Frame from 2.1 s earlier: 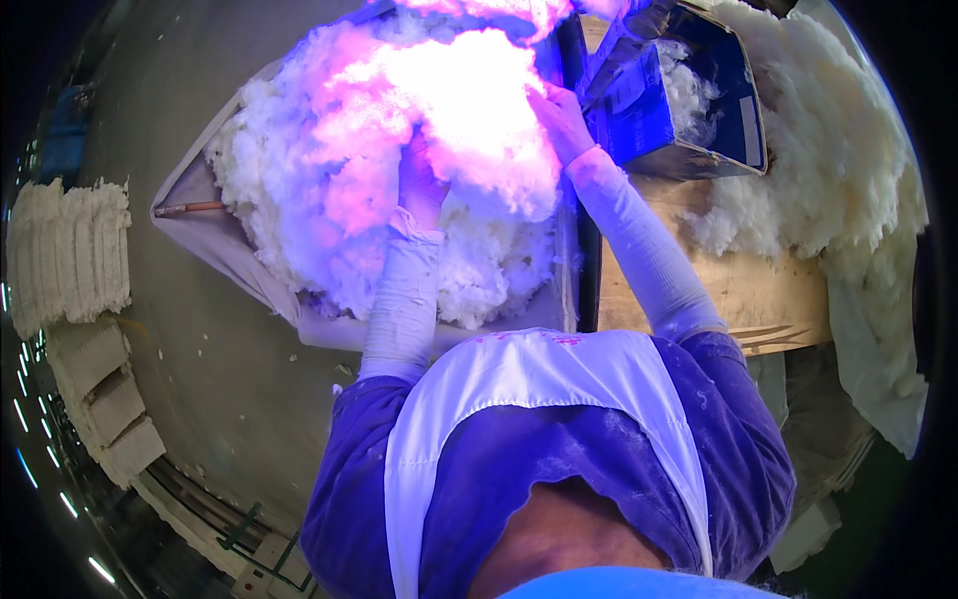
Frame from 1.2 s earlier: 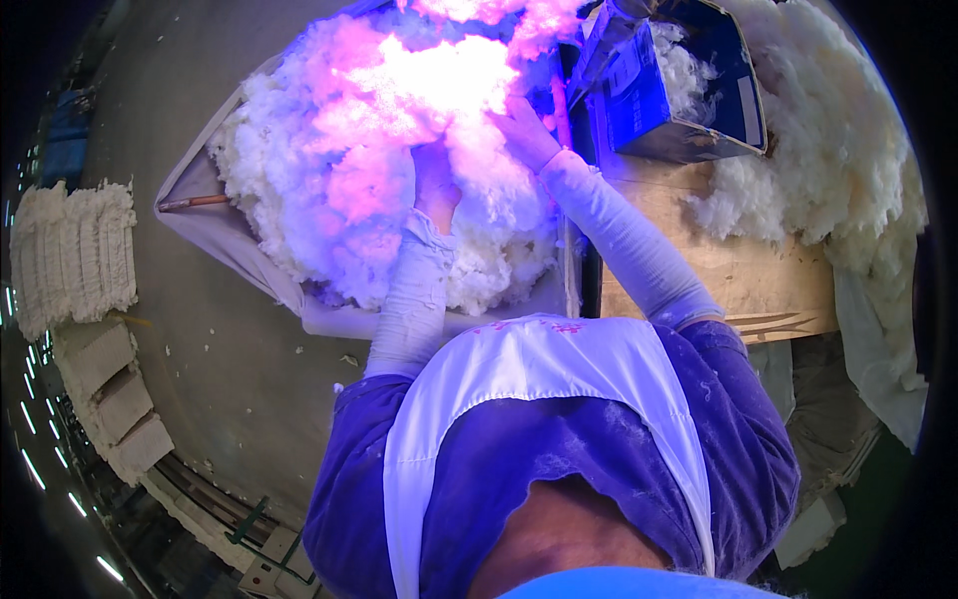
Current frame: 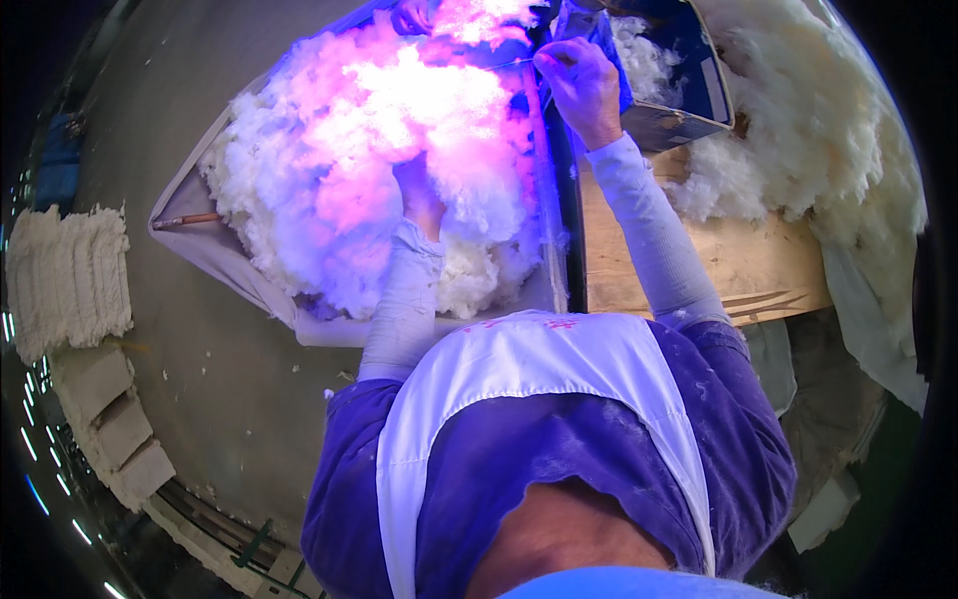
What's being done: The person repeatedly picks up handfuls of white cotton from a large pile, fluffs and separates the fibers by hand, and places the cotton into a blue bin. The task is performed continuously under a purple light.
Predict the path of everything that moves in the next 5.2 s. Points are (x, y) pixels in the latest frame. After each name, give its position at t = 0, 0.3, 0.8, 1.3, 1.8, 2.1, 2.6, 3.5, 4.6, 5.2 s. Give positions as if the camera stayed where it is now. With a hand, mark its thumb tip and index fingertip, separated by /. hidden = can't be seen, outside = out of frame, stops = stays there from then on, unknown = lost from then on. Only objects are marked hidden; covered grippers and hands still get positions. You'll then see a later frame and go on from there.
large clump of white cotton: (434, 123) (445, 130) (434, 133) (434, 135) (438, 137) (442, 138) (449, 142) (438, 138) (448, 140) (475, 152)
thin fiber strand: (518, 63) (663, 40) hidden hidden hidden hidden hidden hidden hidden hidden
small cotton tuft: hidden hidden hidden hidden hidden hidden hidden (555, 135) (575, 92) (490, 111)
left hand: (418, 150)/(418, 141) (411, 150)/(422, 136) (384, 160)/(403, 144) (413, 166)/(411, 144) unknown
right hand: (543, 58)/(548, 53) (674, 41)/(678, 40) (722, 27)/(725, 27) (689, 54)/(690, 37) (607, 98)/(608, 90) (504, 186)/(506, 148) (500, 176)/(495, 166) (570, 139)/(570, 127) (563, 101)/(559, 96) (483, 118)/(478, 115)

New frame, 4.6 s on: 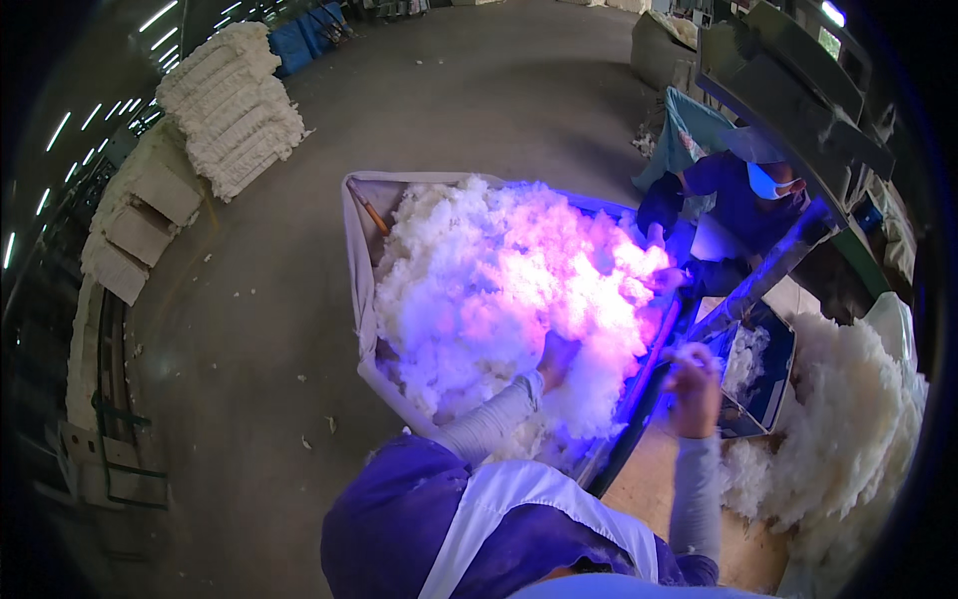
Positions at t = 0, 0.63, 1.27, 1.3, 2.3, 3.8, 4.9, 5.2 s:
large clump of white cotton: (596, 337) (609, 357) (600, 360) (599, 361) (613, 369) (557, 344) (574, 342) (573, 341)
small cotton tuft: (693, 356) (638, 338) (709, 372) (718, 380) (647, 359) hidden hidden hidden
left hand: (591, 336)/(596, 321) (627, 384)/(629, 362) (611, 366)/(616, 358) (610, 363)/(615, 356) (614, 356)/(625, 358) (557, 334)/(544, 315) (572, 343)/(554, 320) (562, 338)/(556, 328)
right hand: (683, 358)/(683, 354) (631, 339)/(629, 335) (716, 374)/(708, 363) (724, 384)/(717, 373) (636, 366)/(635, 362) (800, 362)/(803, 357) (756, 380)/(760, 374) (713, 387)/(716, 380)

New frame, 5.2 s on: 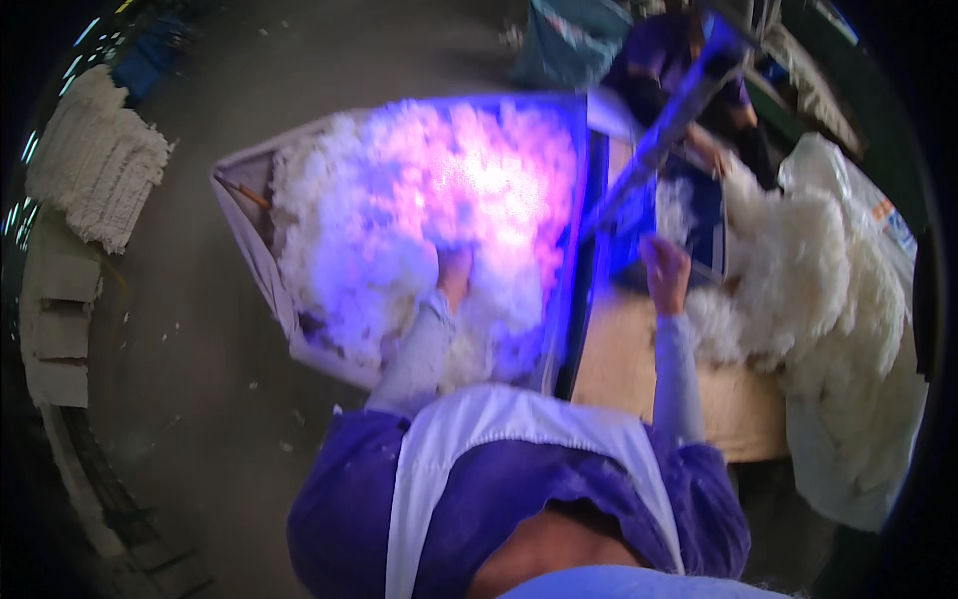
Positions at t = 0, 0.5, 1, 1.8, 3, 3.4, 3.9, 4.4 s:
large clump of white cotton: (482, 240) (502, 225) (522, 231) (512, 211) (503, 209) (501, 206) (521, 213) (523, 222)
left hand: (469, 241)/(460, 233) (497, 254)/(498, 242) (488, 237)/(488, 241) (503, 243)/(500, 236) (486, 242)/(479, 229) (491, 243)/(481, 227) (511, 253)/(496, 225) (463, 217)/(455, 231)
right hand: (646, 246)/(647, 239) (550, 240)/(563, 212) (572, 227)/(569, 224) (556, 226)/(556, 222) (711, 212)/(712, 211) (708, 215)/(708, 204) (545, 222)/(560, 195) (605, 222)/(608, 207)

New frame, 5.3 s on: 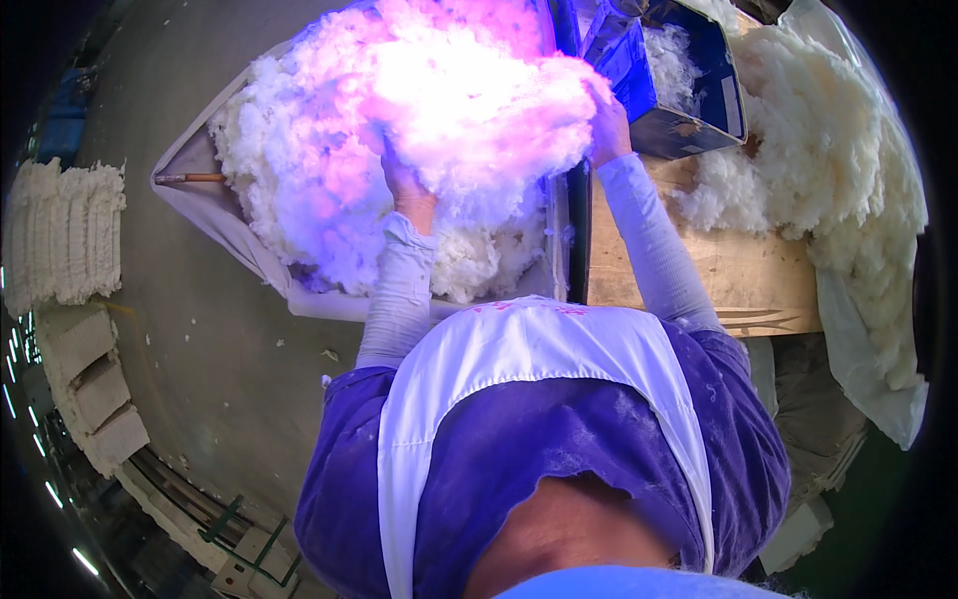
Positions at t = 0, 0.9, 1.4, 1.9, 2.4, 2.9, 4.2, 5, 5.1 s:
large clump of white cotton: (479, 117) (467, 131) (492, 127) (497, 121) (500, 126) (500, 103) (476, 128) (451, 113) (451, 113)
left hand: (386, 133)/(407, 118) (408, 135)/(432, 124) (407, 118)/(435, 111) (427, 128)/(430, 117) (384, 142)/(403, 129) (402, 137)/(414, 129) (438, 129)/(451, 116) (396, 131)/(427, 110) (395, 134)/(427, 112)
right hand: (584, 83)/(574, 76) (517, 108)/(516, 82) (551, 110)/(544, 79) (566, 103)/(557, 83) (606, 95)/(594, 80) (618, 88)/(601, 74) (552, 93)/(548, 78) (503, 183)/(506, 174) (513, 164)/(518, 154)

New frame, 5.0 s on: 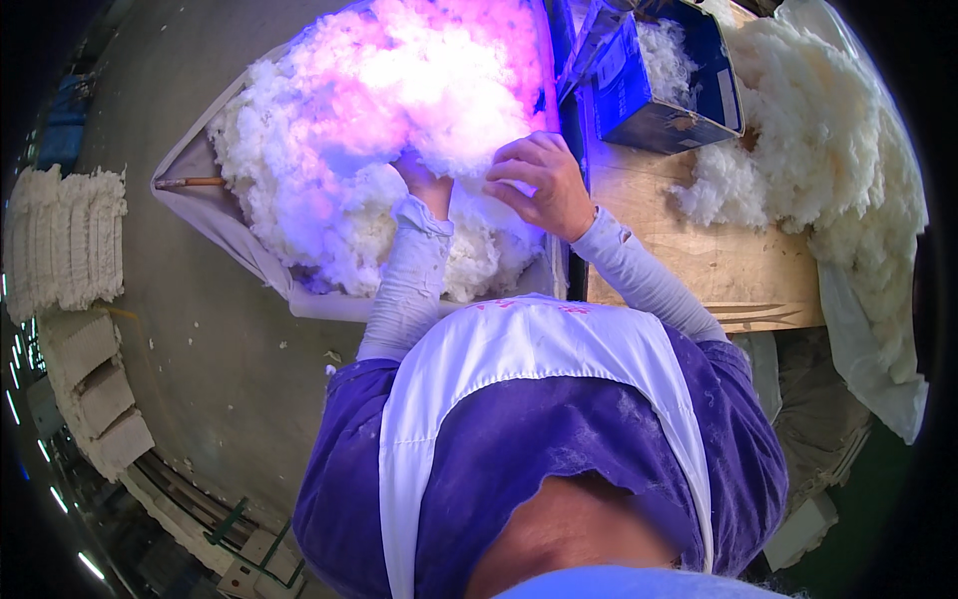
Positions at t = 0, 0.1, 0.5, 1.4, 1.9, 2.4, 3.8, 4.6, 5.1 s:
large clump of white cotton: (446, 112) (446, 112) (447, 116) (443, 117) (439, 134) (439, 128) (473, 126) (485, 121) (465, 120)
small cotton wisp: hidden hidden hidden (553, 96) (696, 69) hidden hidden hidden hidden
left hand: (392, 132)/(422, 110) (390, 135)/(422, 112) (397, 132)/(419, 112) (395, 133)/(404, 121) (383, 145)/(395, 131) (379, 150)/(399, 133) (433, 149)/(456, 134) (411, 153)/(428, 136) (441, 155)/(455, 137)
right hand: (497, 181)/(500, 172) (506, 161)/(511, 152) (501, 142)/(491, 133) (580, 95)/(580, 85) (698, 66)/(695, 59) (711, 61)/(709, 46) (524, 120)/(514, 102) (560, 100)/(561, 84) (506, 130)/(503, 112)

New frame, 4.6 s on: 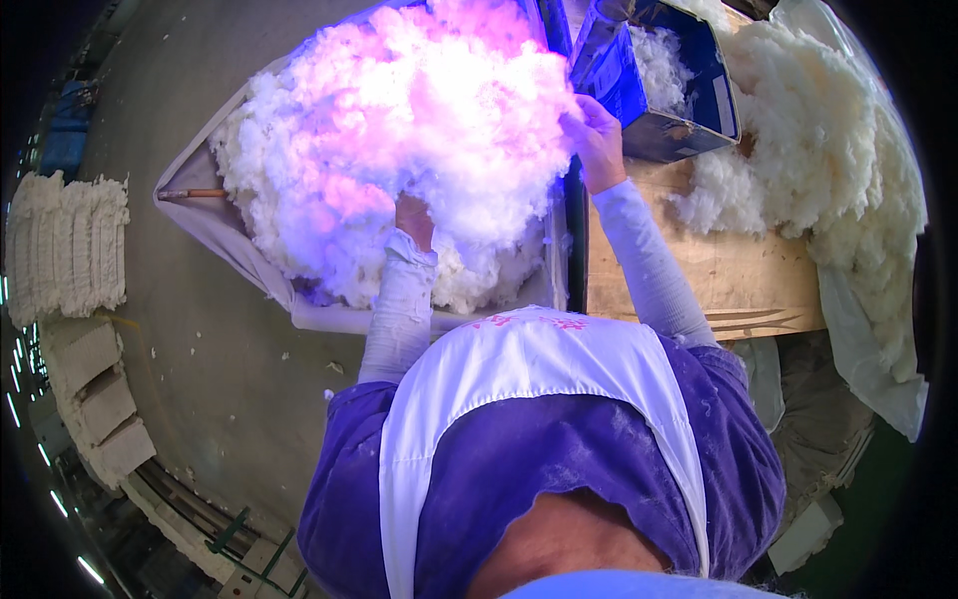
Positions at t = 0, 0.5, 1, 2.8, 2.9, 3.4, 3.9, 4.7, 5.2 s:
large clump of white cotton: (482, 135) (462, 134) (467, 139) (443, 164) (442, 157) (437, 163) (418, 156) (413, 150) (423, 138)
left hand: (410, 168)/(426, 150) (439, 169)/(453, 150) (438, 175)/(434, 149) (405, 178)/(429, 167) (396, 175)/(417, 168) (420, 167)/(442, 158) (394, 169)/(414, 151) (387, 162)/(411, 143) (380, 161)/(404, 135)
right hand: (556, 113)/(557, 96) (503, 144)/(500, 126) (542, 123)/(533, 119) (470, 111)/(480, 100) (492, 107)/(495, 89) (443, 139)/(439, 124) (468, 166)/(465, 154) (471, 179)/(471, 169) (517, 147)/(519, 139)

